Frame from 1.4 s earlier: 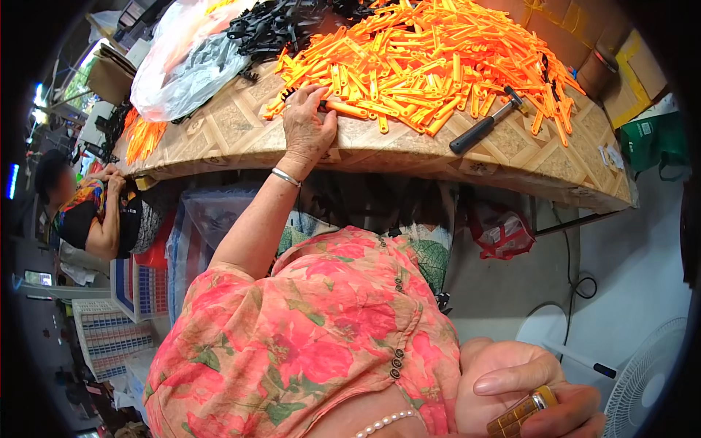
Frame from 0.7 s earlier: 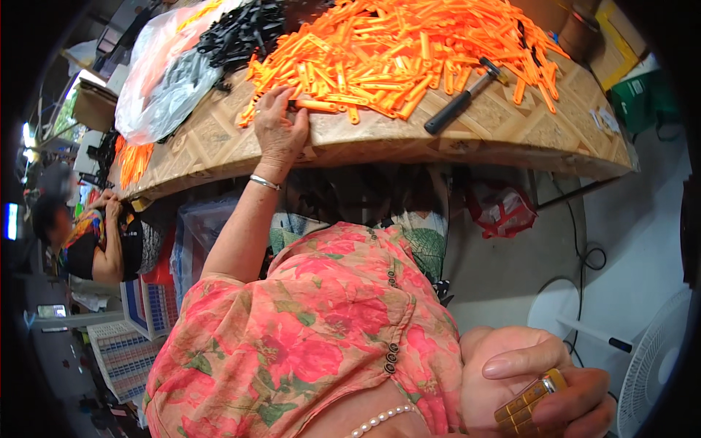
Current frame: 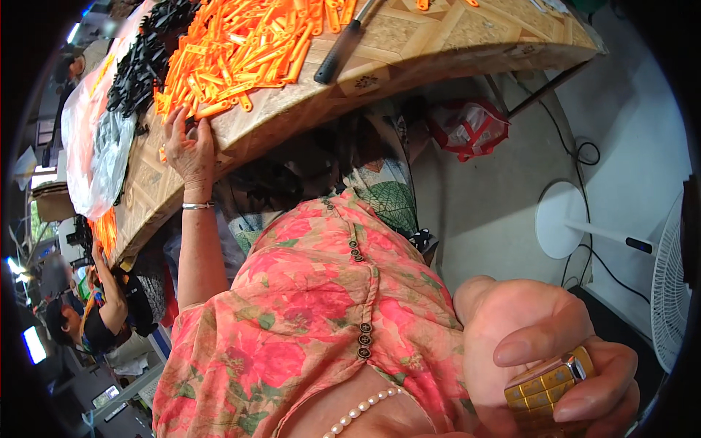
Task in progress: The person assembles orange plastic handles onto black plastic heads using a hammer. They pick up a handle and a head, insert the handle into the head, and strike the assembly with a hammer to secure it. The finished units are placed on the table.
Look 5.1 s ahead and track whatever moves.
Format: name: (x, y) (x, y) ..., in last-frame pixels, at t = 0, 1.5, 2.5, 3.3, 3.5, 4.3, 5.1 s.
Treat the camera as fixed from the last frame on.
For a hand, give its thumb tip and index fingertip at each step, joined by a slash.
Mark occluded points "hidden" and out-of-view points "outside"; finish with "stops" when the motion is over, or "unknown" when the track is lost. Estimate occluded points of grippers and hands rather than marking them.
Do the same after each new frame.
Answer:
gold mobile phone: (548, 392) (484, 137) hidden hidden hidden hidden hidden
black pasta server with orange handle: (197, 115) (197, 115) (197, 115) (197, 115) (197, 115) (246, 111) (236, 141)
left hand: (201, 119)/(188, 106) (196, 126)/(187, 110) (200, 136)/(193, 116) (207, 133)/(196, 112) (210, 126)/(204, 112) (248, 130)/(238, 114) (222, 150)/(235, 133)
right hand: outside/(606, 416) (496, 134)/(482, 131) (472, 114)/(465, 113) (464, 143)/(460, 142) (453, 151)/(449, 150) (255, 138)/(256, 111) (262, 152)/(242, 148)

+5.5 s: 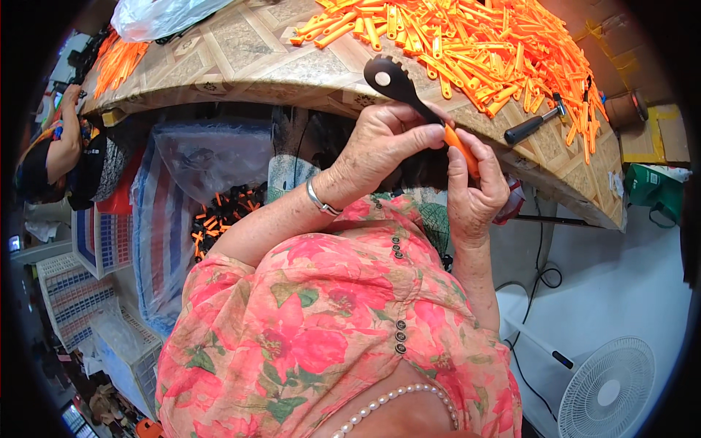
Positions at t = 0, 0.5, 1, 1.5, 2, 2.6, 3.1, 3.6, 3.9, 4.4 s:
black pasta server with orange handle: (433, 118) (335, 120) hidden hidden hidden hidden hidden hidden hidden hidden
black pasta server head: hidden hidden hidden hidden (243, 27) (379, 10) (453, 125) (424, 115) (395, 93) (380, 77)
left hand: (436, 129)/(446, 123) (340, 116)/(344, 104) (216, 116)/(215, 103) (291, 1)/outside (250, 37)/(234, 49) (373, 29)/(346, 24) (445, 131)/(446, 79) (440, 127)/(444, 132) (406, 95)/(422, 98) (389, 79)/(406, 77)
right hand: (454, 149)/(461, 131) (421, 163)/(435, 132) (409, 165)/(410, 145) (421, 176)/(419, 164) (421, 177)/(417, 168) (426, 168)/(421, 155) (494, 153)/(480, 140) (448, 154)/(451, 140) (457, 105)/(462, 91) (465, 73)/(470, 70)

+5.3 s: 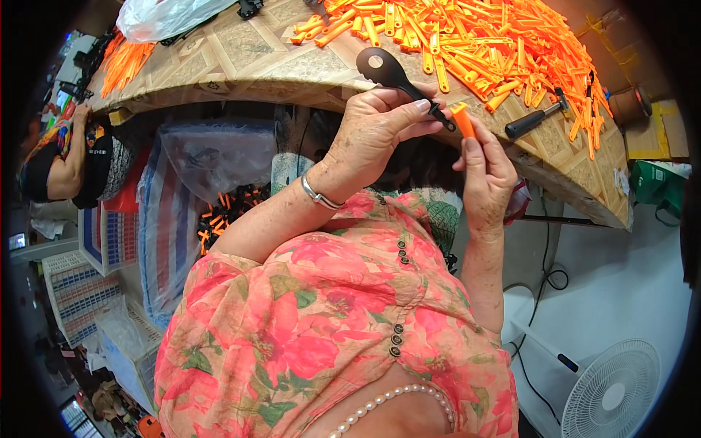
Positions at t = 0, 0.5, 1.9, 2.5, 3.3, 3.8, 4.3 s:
black pasta server head: (401, 82) (400, 89) (406, 91) (407, 96) (403, 156) (384, 194) (388, 162)
orange plastic handle half: (466, 127) (454, 137) (455, 141) (466, 163) (473, 184) (440, 170) (433, 108)
left hand: (423, 102)/(432, 92) (426, 110)/(434, 100) (432, 120)/(448, 119) (442, 144)/(446, 129) (448, 163)/(467, 146) (428, 181)/(437, 190) (414, 132)/(427, 138)
right hand: (466, 139)/(466, 115) (459, 144)/(459, 121) (456, 150)/(463, 129) (454, 154)/(456, 146) (470, 177)/(483, 174) (453, 177)/(453, 170) (459, 122)/(465, 99)

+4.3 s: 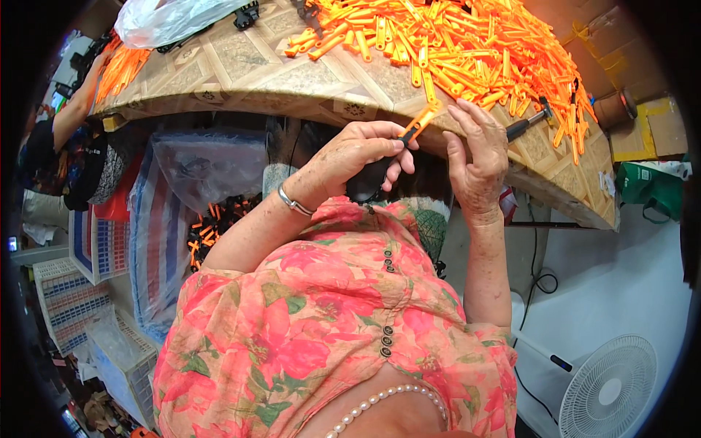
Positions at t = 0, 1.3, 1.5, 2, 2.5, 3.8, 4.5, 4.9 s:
black pasta server head: (378, 172) (382, 134) (378, 142) (375, 157) (368, 166) (360, 163) (354, 169) (345, 175)
orange plastic handle half: (422, 120) (423, 78) (427, 92) (435, 114) (429, 135) (429, 133) (416, 145) (417, 149)
orange plastic handle half: hidden (438, 90) (436, 104) (441, 130) (433, 142) (445, 139) (420, 154) (418, 154)
left hand: (403, 143)/(416, 148) (405, 101)/(421, 108) (408, 111)/(420, 121) (414, 132)/(423, 144) (412, 148)/(417, 159) (409, 152)/(416, 162) (405, 163)/(407, 172) (412, 163)/(405, 168)
right hand: (447, 133)/(452, 111) (450, 97)/(443, 81) (445, 114)/(434, 92) (449, 136)/(437, 114) (443, 144)/(431, 124) (447, 147)/(448, 127) (426, 159)/(422, 141) (423, 162)/(423, 142)

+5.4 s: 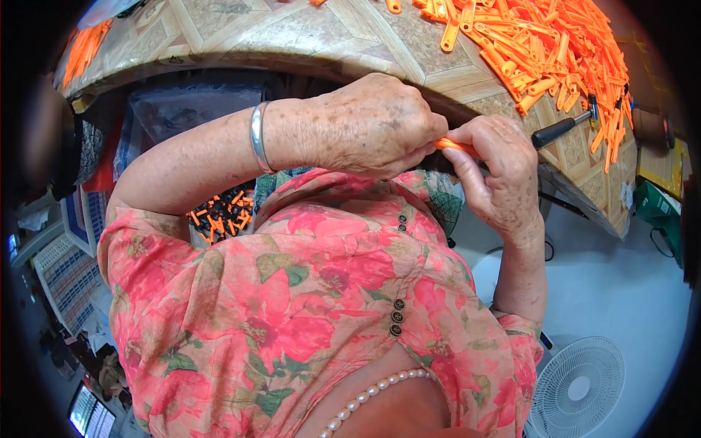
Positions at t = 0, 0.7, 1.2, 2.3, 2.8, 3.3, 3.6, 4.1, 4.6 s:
black pasta server head: (360, 153) (369, 134) (386, 140) (405, 139) (402, 138) (405, 139) (407, 138) (408, 136) (392, 129)
orange plastic handle half: (455, 142) (444, 102) (447, 83) (451, 73) (450, 70) (450, 66) (450, 64) (448, 66) (454, 73)
orange plastic handle half: (455, 146) (444, 104) (447, 83) (451, 73) (450, 70) (450, 66) (450, 64) (448, 66) (454, 70)
small hammer with black grip: (570, 124) (570, 124) (570, 124) (501, 147) (492, 141) (491, 146) (487, 145) (497, 147) (513, 156)
left hand: (423, 149)/(418, 135) (416, 117)/(437, 130) (422, 116)/(434, 116) (433, 110)/(441, 112) (429, 105)/(440, 111) (431, 104)/(443, 110) (432, 102)/(443, 110) (432, 101)/(444, 111) (402, 78)/(414, 64)
right hand: (450, 148)/(459, 142) (459, 118)/(449, 91) (532, 102)/(557, 92) (490, 175)/(499, 133) (486, 169)/(494, 126) (483, 173)/(497, 131) (481, 172)/(491, 130) (487, 172)/(497, 133) (493, 175)/(510, 143)

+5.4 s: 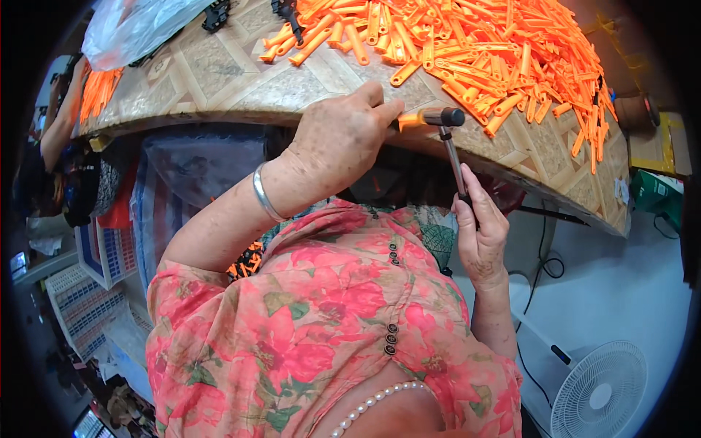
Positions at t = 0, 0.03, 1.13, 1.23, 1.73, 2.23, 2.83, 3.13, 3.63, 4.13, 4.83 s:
black pasta server head: (383, 164) (382, 166) (294, 176) (241, 188) hidden hidden hidden hidden hidden hidden hidden
orange plastic handle half: (422, 119) (421, 129) (286, 104) (203, 139) hidden hidden hidden hidden hidden hidden hidden
orange plastic handle half: (422, 119) (421, 129) (286, 104) (203, 139) hidden hidden hidden hidden hidden hidden hidden
small hammer with black grip: (458, 175) (460, 175) (558, 151) (571, 155) (561, 133) (557, 129) stops
orange plastic handle half: hidden hidden hidden hidden hidden hidden hidden hidden hidden (404, 41) (400, 19)
left hand: (384, 130)/(395, 113) (386, 134)/(396, 117) (292, 143)/(304, 142) (224, 159)/(232, 156) (183, 137)/(169, 122) outside outside outside outside outside outside
right hand: (459, 206)/(463, 169) (460, 204)/(464, 168) (537, 176)/(558, 151) (551, 174)/(574, 155) (530, 144)/(557, 129) (524, 146)/(550, 130) (527, 149)/(546, 133) (529, 154)/(548, 136) (460, 96)/(462, 68) (409, 42)/(410, 32) (423, 34)/(416, 8)

